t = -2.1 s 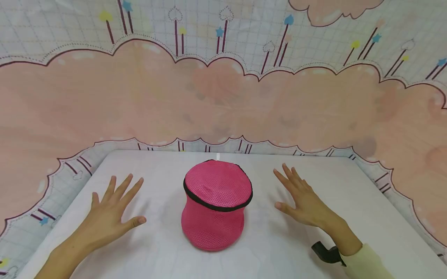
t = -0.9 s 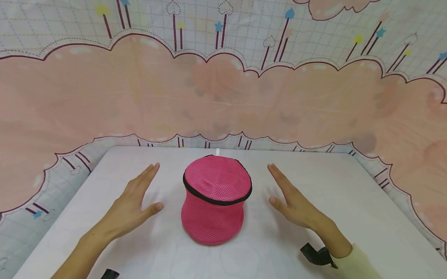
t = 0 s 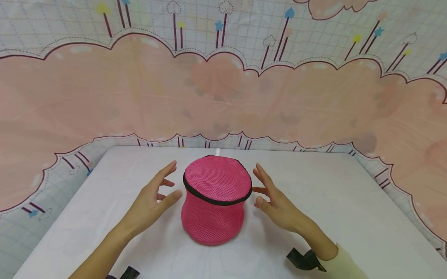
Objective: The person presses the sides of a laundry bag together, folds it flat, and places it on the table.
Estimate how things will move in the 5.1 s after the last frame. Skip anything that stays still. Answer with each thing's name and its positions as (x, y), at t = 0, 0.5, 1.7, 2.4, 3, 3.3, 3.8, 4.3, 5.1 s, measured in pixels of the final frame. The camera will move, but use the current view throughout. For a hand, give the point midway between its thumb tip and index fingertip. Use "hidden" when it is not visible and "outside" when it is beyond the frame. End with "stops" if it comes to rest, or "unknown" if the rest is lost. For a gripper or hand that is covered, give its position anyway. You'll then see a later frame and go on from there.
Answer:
left hand: (176, 176) (189, 176) (191, 181) (192, 181) (193, 186) (195, 190) (197, 191) (197, 187) (200, 193)
right hand: (249, 182) (241, 183) (229, 186) (231, 185) (232, 187) (232, 187) (232, 186) (232, 187) (227, 194)

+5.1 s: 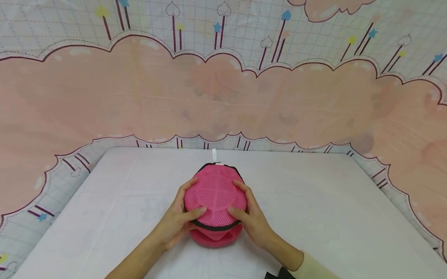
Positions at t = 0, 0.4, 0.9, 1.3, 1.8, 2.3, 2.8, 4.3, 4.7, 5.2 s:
right hand: (225, 194) (222, 194) (222, 196) (221, 197) (221, 198) (220, 199) (220, 200) stops

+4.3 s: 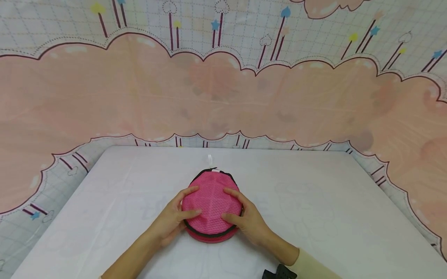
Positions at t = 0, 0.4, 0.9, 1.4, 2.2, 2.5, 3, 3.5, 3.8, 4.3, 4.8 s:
left hand: (196, 198) (194, 196) (195, 199) (195, 199) (194, 199) (193, 199) (190, 197) (183, 190) (189, 190) (199, 199) (204, 207)
right hand: (217, 202) (216, 202) (216, 203) (216, 203) (217, 203) (217, 202) (223, 198) (228, 196) (230, 192) (223, 192) (216, 196)

